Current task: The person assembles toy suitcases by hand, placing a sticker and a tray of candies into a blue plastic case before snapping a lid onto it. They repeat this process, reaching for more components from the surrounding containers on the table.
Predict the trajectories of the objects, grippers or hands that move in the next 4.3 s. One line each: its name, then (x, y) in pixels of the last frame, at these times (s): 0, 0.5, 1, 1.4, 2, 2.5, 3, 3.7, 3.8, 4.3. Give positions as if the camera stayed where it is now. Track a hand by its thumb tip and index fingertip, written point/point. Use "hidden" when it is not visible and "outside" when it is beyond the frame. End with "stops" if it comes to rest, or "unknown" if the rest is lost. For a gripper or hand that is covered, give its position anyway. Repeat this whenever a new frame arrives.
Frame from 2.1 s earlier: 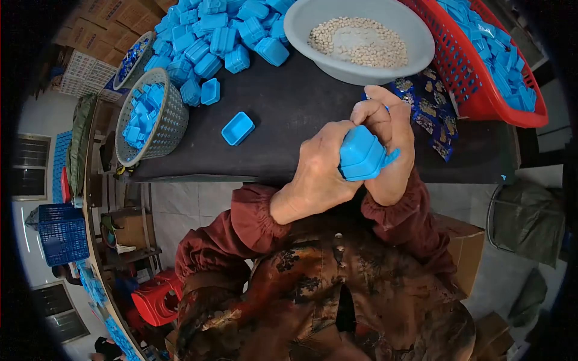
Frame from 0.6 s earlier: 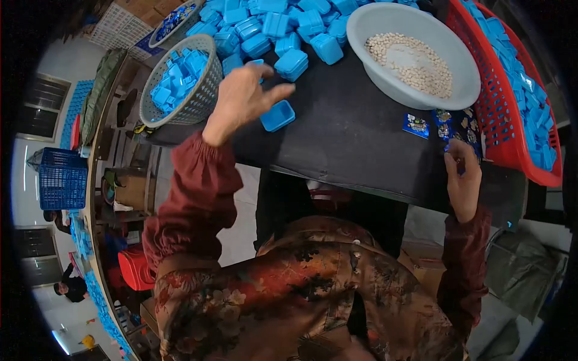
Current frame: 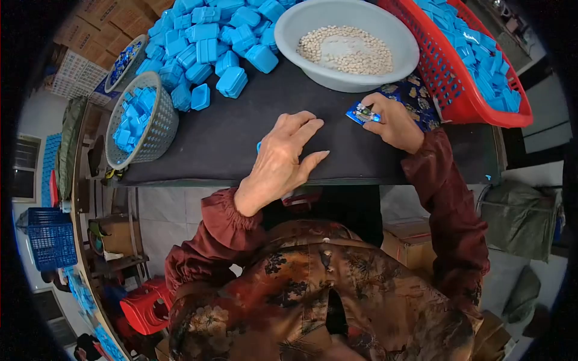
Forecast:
empty blue plastic tray: (259, 147) (266, 151) (266, 151) (266, 151) (266, 151) (251, 132) (294, 143) stops
blue plastic case half: (201, 97) (201, 97) (201, 97) (201, 97) (201, 97) (201, 97) (201, 97) (208, 93) (216, 98) (285, 33)
dark blue sticker packet: (363, 114) (342, 145) (339, 146) (355, 168) (339, 179) (357, 151) (362, 132) (358, 136) (359, 135) (379, 102)
left hand: (318, 154)/(320, 122) (333, 144)/(332, 143) (327, 143)/(327, 144) (346, 175)/(339, 172) (318, 183)/(304, 173) (231, 132)/(259, 126) (296, 160)/(288, 132) (209, 99)/(204, 106) (209, 102)/(210, 109) (278, 41)/(275, 46)
right hand: (366, 125)/(366, 107) (404, 135)/(411, 119) (448, 132)/(448, 128) (367, 161)/(361, 159) (344, 181)/(343, 178) (366, 148)/(364, 151) (372, 129)/(372, 133) (369, 132)/(370, 136) (370, 132)/(370, 136) (389, 105)/(391, 103)

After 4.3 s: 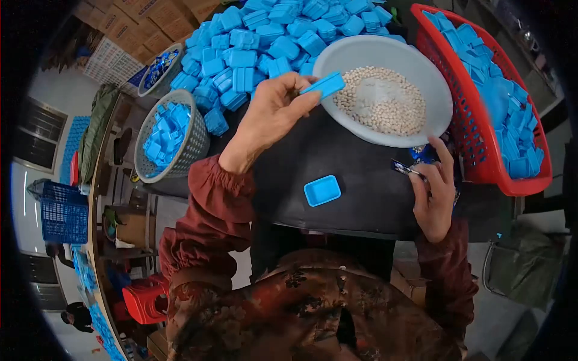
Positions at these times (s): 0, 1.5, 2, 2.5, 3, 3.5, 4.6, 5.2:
blue plastic case half: (324, 87) (415, 128) (413, 113) (410, 99) (367, 99) (276, 176) stops
dark blue sticker packet: (406, 169) (388, 170) (388, 168) (388, 166) (387, 165) (344, 229) (325, 212) (305, 189)
left hand: (317, 95)/(313, 99) (402, 137)/(414, 120) (410, 110)/(426, 107) (401, 111)/(411, 92) (358, 122)/(363, 93) (275, 192)/(265, 165) (319, 223)/(328, 208) (303, 200)/(306, 189)
right hand: (414, 172)/(417, 171) (399, 179)/(399, 174) (396, 175)/(399, 173) (401, 173)/(402, 171) (399, 169)/(403, 166) (351, 233)/(352, 227) (337, 201)/(334, 212) (511, 154)/(516, 145)

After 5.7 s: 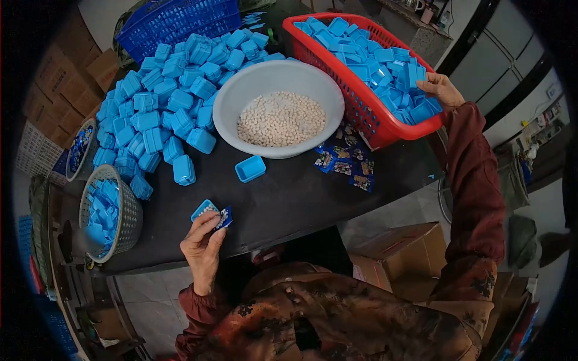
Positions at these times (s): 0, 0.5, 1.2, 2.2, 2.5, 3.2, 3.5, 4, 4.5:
dark blue sticker packet: (223, 218) (233, 221) (260, 222) (281, 211) (283, 209) (194, 214) (200, 214) (207, 211) (258, 215)
blue plastic inner tray: (413, 76) (281, 187) (281, 209) (284, 211) (286, 209) (194, 213) (201, 213) (209, 210) (260, 217)
shallow blue plastic tray: hidden (276, 195) (235, 202) (235, 202) (235, 202) (231, 188) (206, 184) stops
left hand: (222, 231)/(217, 218) (235, 233)/(230, 221) (265, 234)/(256, 220) (280, 229)/(274, 216) (284, 227)/(276, 218) (199, 223)/(184, 207) (206, 224)/(194, 206) (210, 230)/(199, 205) (251, 229)/(247, 202)
right hand: (418, 83)/(415, 84) (293, 201)/(296, 194) (289, 219)/(270, 193) (294, 220)/(284, 211) (296, 216)/(283, 209) (245, 201)/(219, 186) (221, 219)/(195, 184) (219, 217)/(199, 187) (266, 224)/(246, 196)

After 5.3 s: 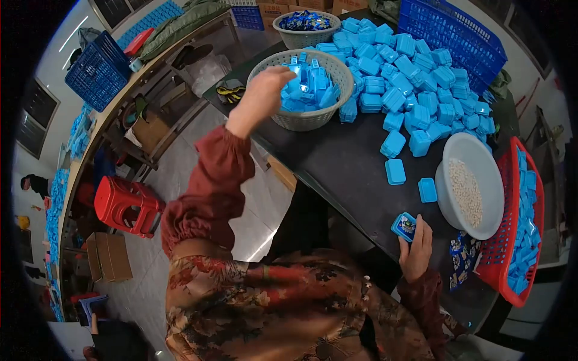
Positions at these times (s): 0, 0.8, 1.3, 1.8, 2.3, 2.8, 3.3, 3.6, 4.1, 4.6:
blue plastic inner tray: (406, 227) (407, 227) (408, 227) (409, 227) (411, 227) (407, 239) hidden hidden hidden hidden
blue lid with latch tabs: hidden (326, 106) (363, 185) (363, 185) (373, 188) (418, 230) (414, 232) (413, 232) (410, 230) (405, 225)
left hand: (278, 87)/(294, 76) (318, 96)/(325, 91) (359, 189)/(370, 177) (350, 192)/(366, 182) (362, 193)/(380, 182) (405, 234)/(421, 225) (405, 237)/(422, 228) (400, 239)/(420, 229) (390, 233)/(418, 224) (407, 228)/(416, 212)
right hand: (401, 238)/(418, 215) (402, 238)/(421, 216) (402, 238)/(430, 214) (395, 243)/(406, 226) (403, 240)/(427, 214) (398, 242)/(439, 215) (398, 241)/(440, 215) (398, 241)/(439, 214) (395, 243)/(424, 216) (396, 239)/(418, 214)

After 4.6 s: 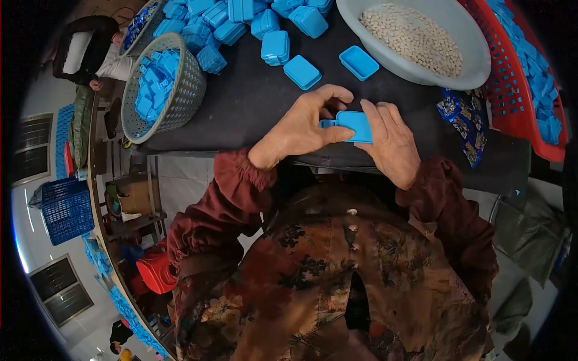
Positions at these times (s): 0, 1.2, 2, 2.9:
blue lid with latch tabs: (353, 126) (350, 112) (352, 122) (347, 123)
left hand: (353, 132)/(356, 102) (340, 124)/(351, 105) (347, 139)/(346, 113) (345, 139)/(347, 118)
right hand: (360, 144)/(362, 101) (356, 142)/(357, 111) stops

